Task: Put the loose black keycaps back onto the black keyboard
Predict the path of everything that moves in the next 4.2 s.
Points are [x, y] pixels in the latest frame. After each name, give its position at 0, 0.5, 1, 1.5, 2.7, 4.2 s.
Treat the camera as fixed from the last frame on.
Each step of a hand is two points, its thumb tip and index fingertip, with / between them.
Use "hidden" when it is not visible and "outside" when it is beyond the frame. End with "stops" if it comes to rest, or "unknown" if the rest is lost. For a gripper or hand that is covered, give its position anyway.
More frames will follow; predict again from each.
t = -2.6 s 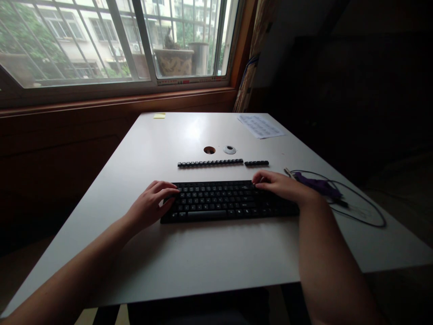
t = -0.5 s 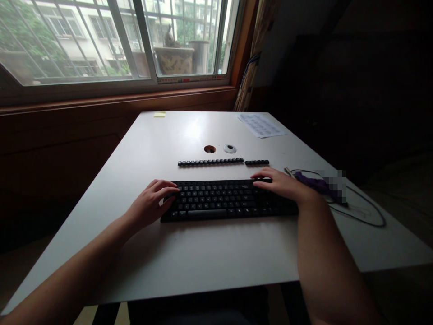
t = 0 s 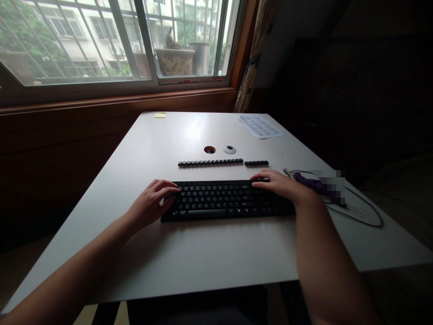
black keycap: [246, 163] [246, 163] [246, 163] [246, 163] [251, 171] [259, 184]
right hand: [253, 185]/[251, 182] [254, 185]/[250, 181] [254, 181]/[251, 179] [260, 169]/[253, 164] [253, 173]/[246, 168] [262, 187]/[258, 184]

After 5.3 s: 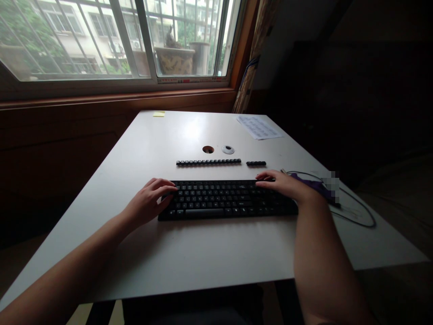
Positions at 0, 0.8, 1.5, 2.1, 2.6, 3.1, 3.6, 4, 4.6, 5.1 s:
black keycap: [248, 163] [248, 163] [248, 163] [248, 163] [248, 165] [251, 172] [251, 174] [262, 180] [261, 184] [262, 185]
right hand: [257, 183]/[256, 180] [257, 183]/[255, 180] [257, 182]/[255, 176] [259, 170]/[252, 159] [255, 171]/[247, 160] [254, 172]/[249, 168] [254, 174]/[250, 174] [265, 183]/[262, 181] [263, 186]/[260, 185] [265, 179]/[262, 174]

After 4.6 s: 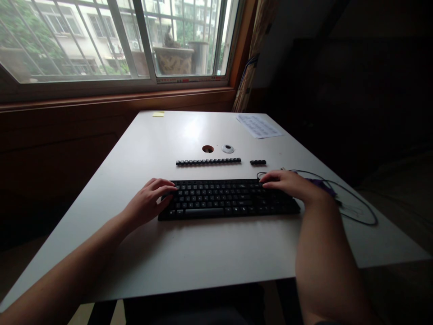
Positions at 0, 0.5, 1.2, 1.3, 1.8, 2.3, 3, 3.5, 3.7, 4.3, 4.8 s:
right hand: [264, 185]/[260, 184] [266, 178]/[262, 173] [262, 184]/[260, 176] [262, 183]/[260, 176] [263, 184]/[259, 178] [263, 181]/[259, 176] stops

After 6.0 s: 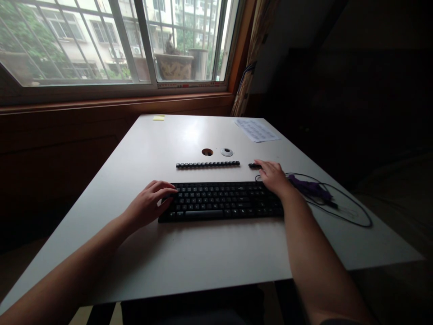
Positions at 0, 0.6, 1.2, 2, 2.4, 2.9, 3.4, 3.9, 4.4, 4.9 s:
black keycap: [250, 165] [250, 167] [250, 172] [266, 185] stops
right hand: [260, 170]/[253, 160] [257, 172]/[250, 163] [252, 174]/[248, 170] [269, 187]/[265, 185] [269, 188]/[265, 186] [268, 187]/[264, 187] [269, 185]/[264, 177] [267, 185]/[263, 178] stops

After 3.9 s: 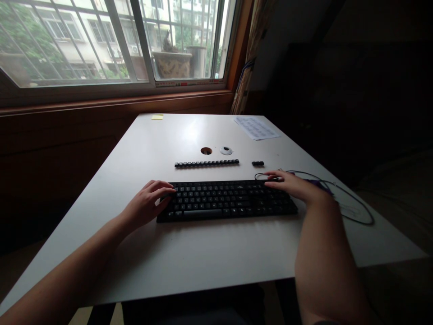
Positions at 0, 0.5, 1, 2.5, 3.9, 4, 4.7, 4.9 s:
black keycap: [254, 163] [254, 163] [254, 163] [254, 163] [254, 170] [254, 170] [259, 171] [270, 174]
right hand: [267, 183]/[263, 177] [266, 184]/[263, 177] [266, 184]/[264, 178] [267, 183]/[262, 176] [258, 170]/[252, 164] [257, 170]/[252, 167] [259, 170]/[258, 171] [269, 173]/[269, 173]

